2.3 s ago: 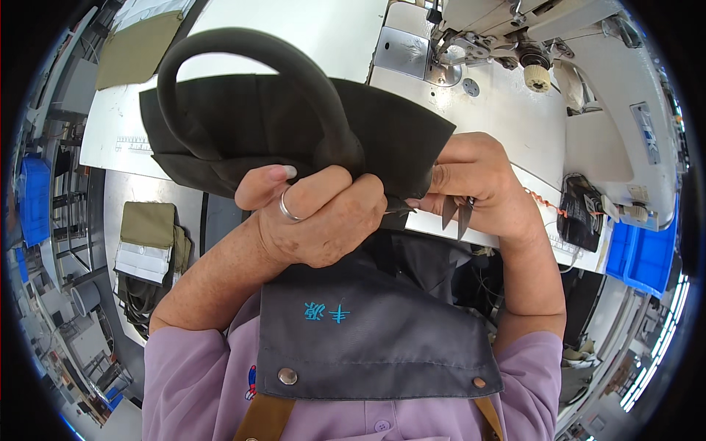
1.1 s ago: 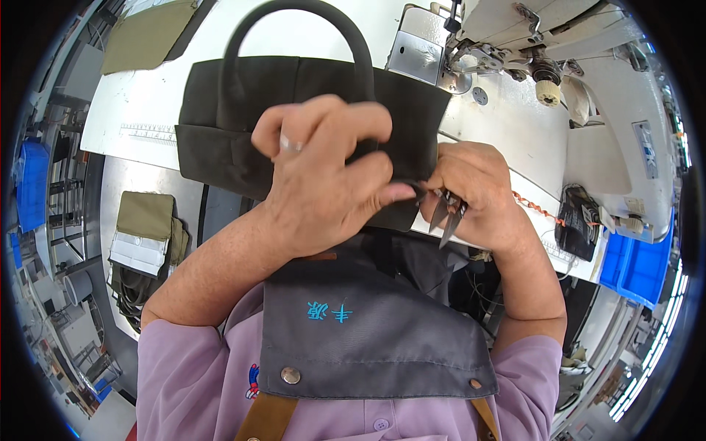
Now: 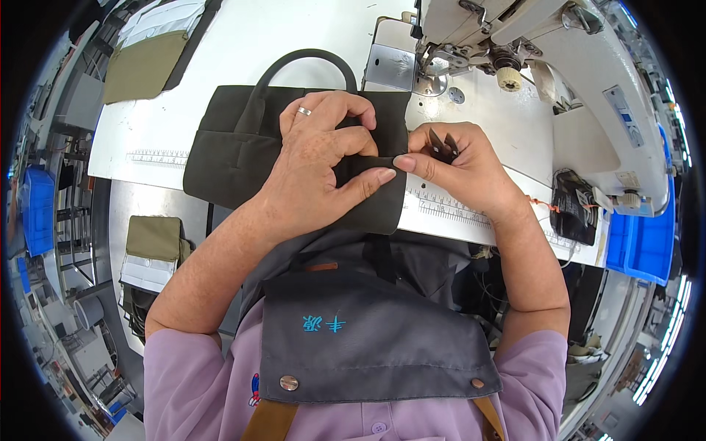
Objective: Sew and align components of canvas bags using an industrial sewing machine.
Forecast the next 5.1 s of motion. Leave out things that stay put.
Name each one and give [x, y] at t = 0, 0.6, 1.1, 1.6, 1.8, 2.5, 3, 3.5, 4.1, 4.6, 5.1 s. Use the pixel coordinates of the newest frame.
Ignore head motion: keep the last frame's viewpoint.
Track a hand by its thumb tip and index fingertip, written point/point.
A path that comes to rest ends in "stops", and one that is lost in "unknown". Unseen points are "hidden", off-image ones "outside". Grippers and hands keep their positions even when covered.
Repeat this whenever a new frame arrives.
dark olive canvas bag with handles: [293, 154] [302, 150] [301, 156] [300, 153] [301, 152] [302, 153] [307, 150] [310, 147] [319, 110] [319, 98] [319, 99]
metal thread snips on an orange cord: [443, 148] [456, 156] [447, 149] [437, 174] [439, 172] [429, 164] [425, 160] [435, 133] [454, 110] [473, 106] [488, 111]
left hand: [380, 177]/[357, 165] [391, 187]/[365, 167] [388, 166]/[364, 157] [379, 156]/[358, 158] [381, 156]/[355, 160] [379, 154]/[351, 160] [376, 152]/[371, 143] [380, 174]/[394, 137] [402, 110]/[403, 82] [405, 97]/[403, 73] [403, 99]/[409, 72]
right hand: [396, 162]/[417, 169] [407, 179]/[425, 181] [408, 163]/[426, 164] [431, 179]/[415, 158] [433, 179]/[416, 160] [426, 172]/[423, 156] [419, 166]/[426, 159] [429, 146]/[436, 129] [441, 112]/[446, 96] [441, 104]/[433, 97] [458, 90]/[456, 89]

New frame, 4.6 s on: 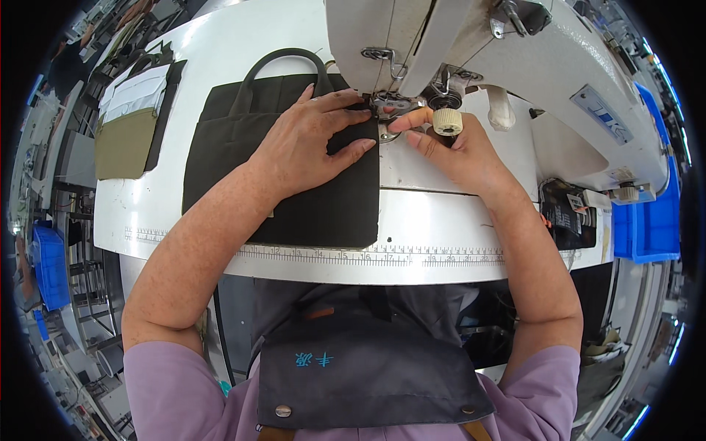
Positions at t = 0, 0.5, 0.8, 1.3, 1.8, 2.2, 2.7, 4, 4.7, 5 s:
dark olive canvas bag with handles: [284, 162] [283, 163] [284, 159] [285, 160] [285, 164] [287, 165] [289, 164] [295, 155] [294, 149] [287, 155]
metal thread snips on an orange cord: [439, 137] [455, 140] [483, 102] [480, 97] [480, 96] [465, 117] [400, 158] [393, 132] [368, 142] [378, 168]
left hand: [367, 144]/[362, 117] [366, 146]/[367, 115] [365, 144]/[365, 114] [364, 145]/[364, 114] [364, 151]/[364, 117] [364, 152]/[363, 114] [365, 146]/[361, 107] [347, 217]/[360, 176] [329, 191]/[323, 180] [274, 132]/[275, 122]
right hand: [404, 144]/[396, 136] [418, 126]/[419, 122] [452, 88]/[438, 102] [453, 85]/[434, 94] [451, 88]/[431, 90] [432, 105]/[419, 104] [397, 164]/[382, 129] [393, 141]/[398, 125] [376, 154]/[374, 141] [385, 170]/[372, 149]

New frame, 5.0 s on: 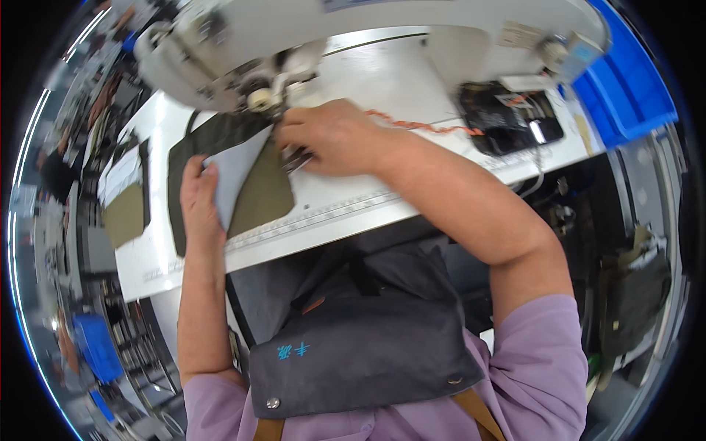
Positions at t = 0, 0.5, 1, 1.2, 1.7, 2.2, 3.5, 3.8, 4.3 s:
metal thread snips on an orange cord: [298, 158] [313, 167] [287, 131] [279, 129] [275, 132] [273, 134] [289, 167] stops
left hand: [214, 165]/[214, 158] [225, 162]/[230, 156] [227, 161]/[234, 158] [210, 156]/[225, 156] [264, 157]/[262, 130] [269, 165]/[265, 137] [288, 207]/[268, 135] [269, 202]/[269, 135] [256, 199]/[268, 136]
right hand: [306, 157]/[285, 145] [321, 163]/[290, 153] [280, 140]/[293, 127] [281, 139]/[295, 127] [284, 139]/[294, 129] [282, 139]/[289, 128] [294, 171]/[290, 152] stops

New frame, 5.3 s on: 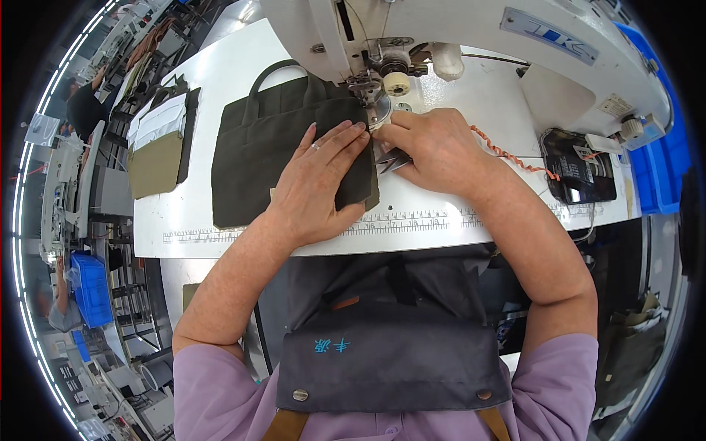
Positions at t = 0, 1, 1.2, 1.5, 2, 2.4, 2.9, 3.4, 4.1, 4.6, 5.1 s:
dark olive canvas bag with handles: [292, 152] [290, 135] [287, 128] [290, 124] [290, 127] [292, 129] [286, 125] [285, 124] [281, 106] [282, 97] [286, 179]
metal thread snips on an orange cord: [396, 159] [392, 151] [399, 146] [411, 130] [433, 104] stops
left hand: [347, 194]/[364, 135] [355, 178]/[365, 118] [350, 169]/[367, 114] [351, 164]/[369, 111] [353, 175]/[357, 159] [358, 176]/[359, 165] [358, 170]/[358, 162] [337, 174]/[357, 164] [332, 139]/[365, 126] [326, 119]/[359, 106] [350, 151]/[359, 124]
right hand: [398, 161]/[389, 142] [407, 153]/[379, 120] [411, 150]/[387, 122] [417, 136]/[403, 114] [399, 145]/[394, 138] [393, 161]/[387, 154] [381, 167]/[375, 152] [388, 167]/[380, 158] [387, 148]/[376, 125] [387, 144]/[383, 118] [388, 140]/[376, 111]

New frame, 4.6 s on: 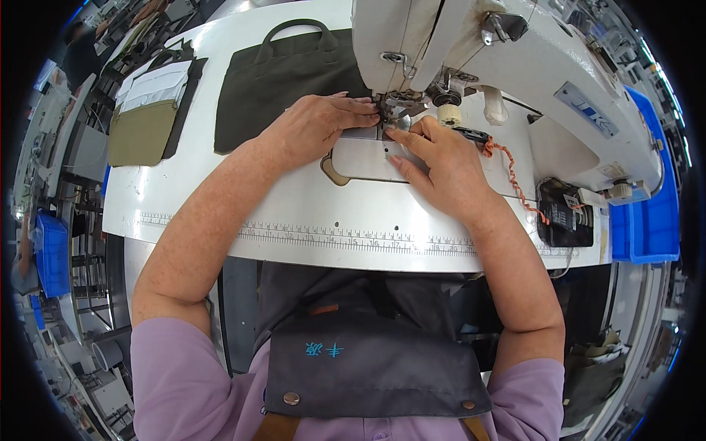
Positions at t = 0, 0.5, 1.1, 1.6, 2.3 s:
dark olive canvas bag with handles: [298, 88] [285, 176] [292, 186] [296, 185] [301, 197]
left hand: [338, 122]/[375, 116] [358, 160]/[371, 134] [370, 163]/[381, 128] [375, 158]/[381, 128] [377, 209]/[385, 154]
right hand: [397, 160]/[397, 133] [399, 157]/[393, 126] [396, 155]/[395, 130] [402, 155]/[400, 135] [384, 291]/[383, 279]

